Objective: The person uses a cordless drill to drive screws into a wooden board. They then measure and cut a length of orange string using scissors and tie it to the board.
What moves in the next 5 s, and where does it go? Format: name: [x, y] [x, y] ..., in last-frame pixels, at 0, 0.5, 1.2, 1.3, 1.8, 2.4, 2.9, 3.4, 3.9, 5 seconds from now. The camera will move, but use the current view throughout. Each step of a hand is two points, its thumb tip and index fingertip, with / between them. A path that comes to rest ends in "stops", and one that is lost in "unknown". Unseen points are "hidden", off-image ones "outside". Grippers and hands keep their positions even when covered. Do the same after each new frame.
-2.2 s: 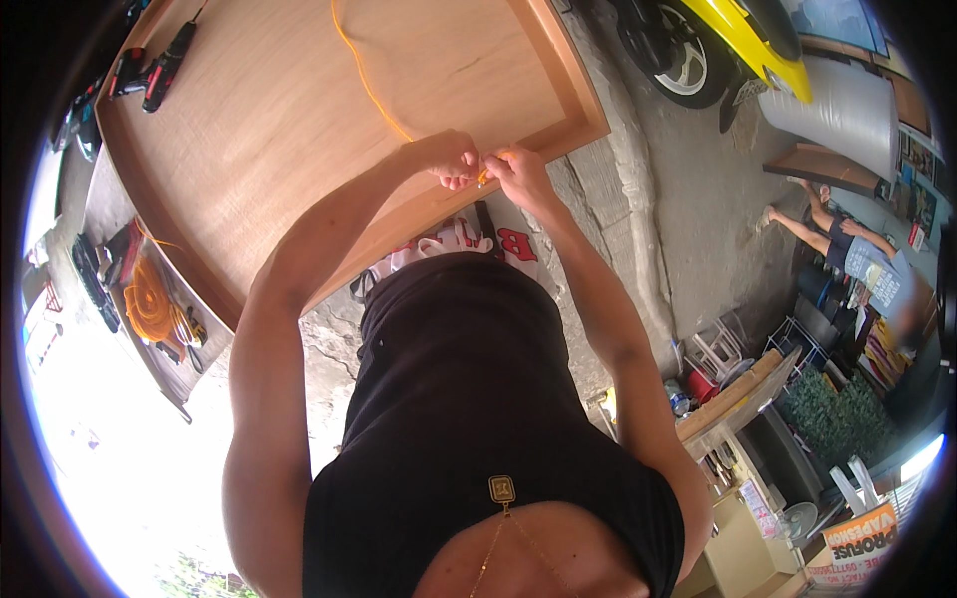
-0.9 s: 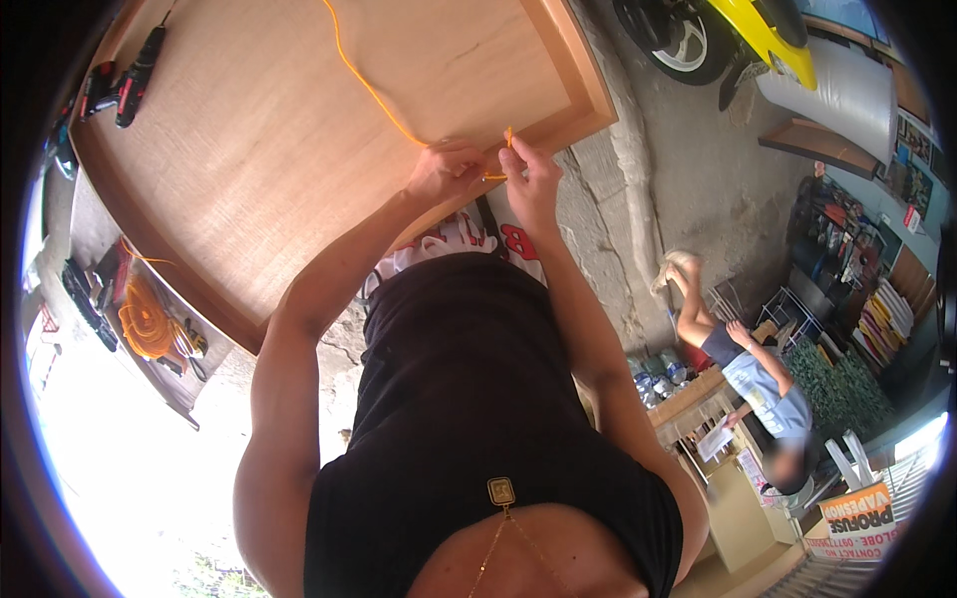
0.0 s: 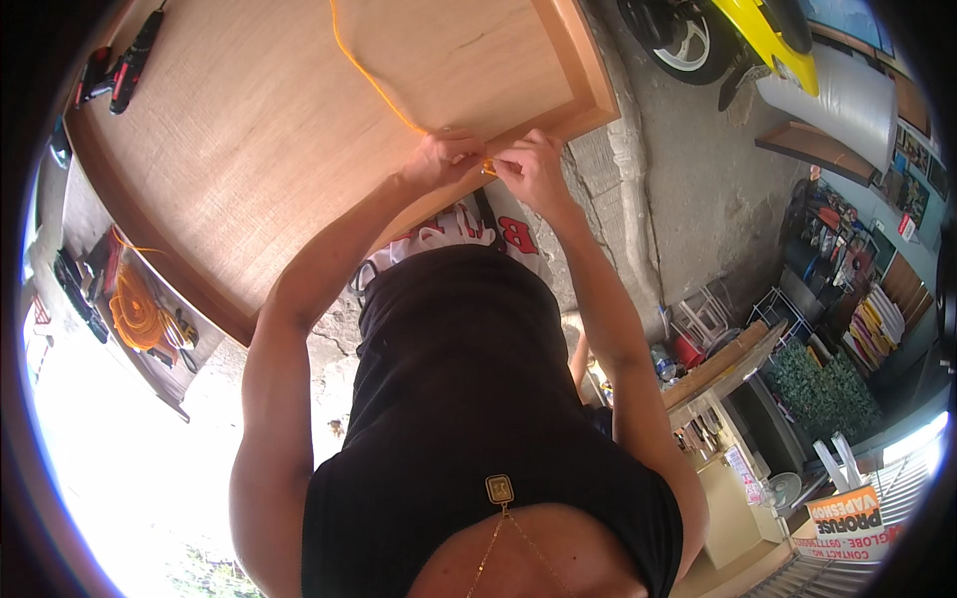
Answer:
orange string: [389, 100] [388, 93] [379, 98] [377, 98] [397, 94] [388, 100] [377, 110] [368, 93] [366, 106] [400, 82]
left hand: [479, 161]/[481, 154] [473, 162]/[483, 153] [473, 155]/[466, 153] [471, 156]/[467, 154] [476, 160]/[476, 156] [468, 163]/[467, 159] [473, 153]/[465, 154] [458, 136]/[450, 141] [451, 149]/[447, 160] [466, 164]/[474, 155]
right hand: [496, 165]/[503, 167] [494, 159]/[496, 157] [491, 159]/[494, 163] [490, 159]/[492, 163] [490, 160]/[488, 150] [477, 120]/[461, 108] [443, 99]/[437, 90] [469, 82]/[468, 82] [465, 159]/[463, 149] [481, 119]/[474, 117]

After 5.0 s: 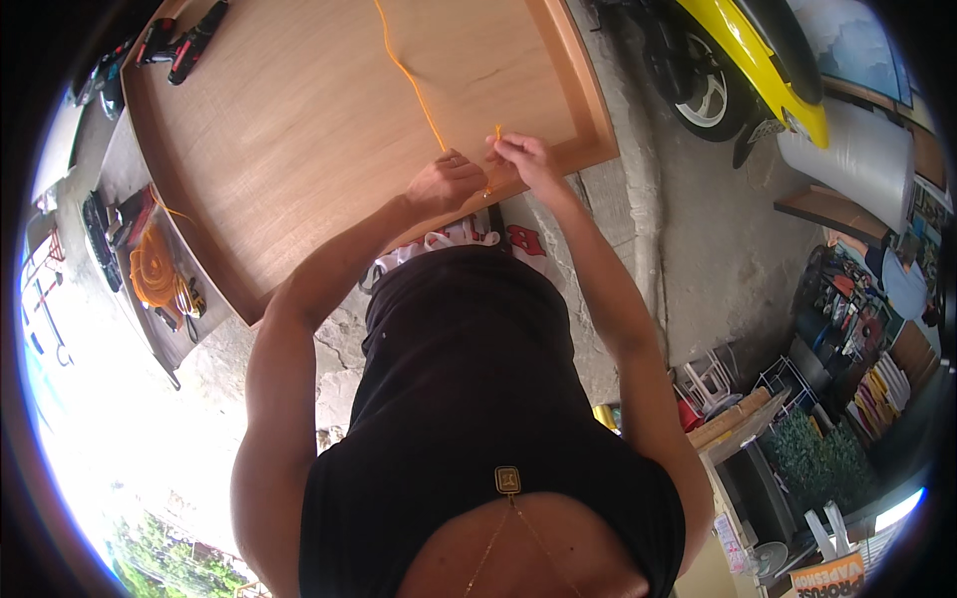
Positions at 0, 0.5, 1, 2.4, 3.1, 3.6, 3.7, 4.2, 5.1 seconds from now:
orange string: [425, 109] [408, 114] [410, 106] [401, 92] [419, 93] [402, 97] [404, 99] [419, 102] [439, 93]
left hand: [475, 191]/[482, 184] [476, 182]/[474, 178] [465, 182]/[471, 174] [462, 175]/[460, 179] [476, 179]/[479, 172] [476, 174]/[472, 170] [477, 173]/[473, 170] [465, 173]/[471, 167] [448, 155]/[441, 158]
right hand: [493, 152]/[488, 150] [488, 178]/[492, 174] [484, 178]/[479, 177] [479, 178]/[476, 173] [490, 153]/[486, 152] [486, 165]/[489, 162] [486, 168]/[487, 164] [475, 173]/[474, 166] [473, 174]/[470, 166]

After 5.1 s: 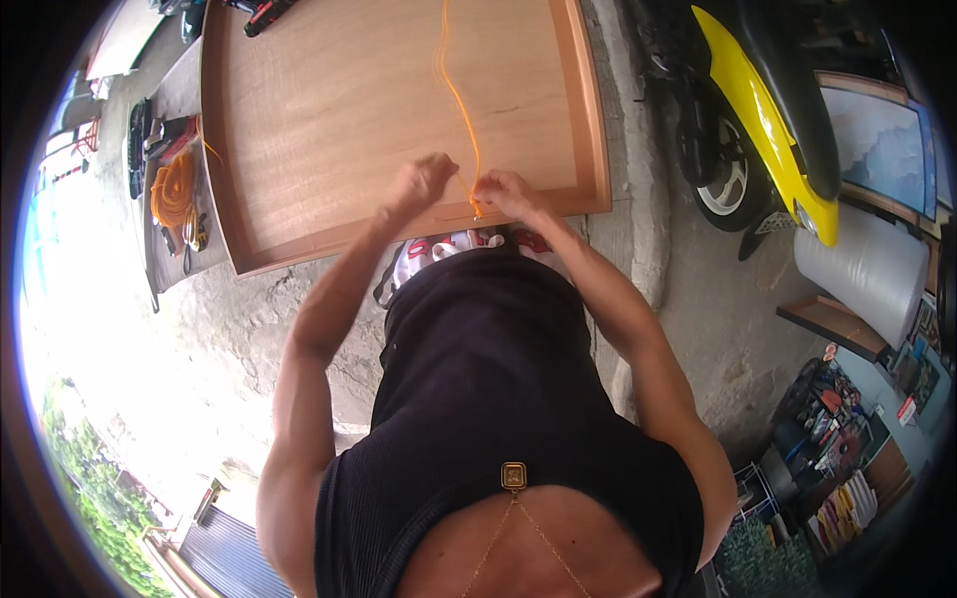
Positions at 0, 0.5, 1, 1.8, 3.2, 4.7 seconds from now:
orange string: [467, 117] [432, 103] [459, 106] [463, 108] [432, 109] [438, 95]
left hand: [458, 174]/[451, 176] [473, 180]/[469, 182] [472, 184]/[471, 184] [475, 193]/[478, 189] [474, 191]/[473, 188] [475, 166]/[472, 169]

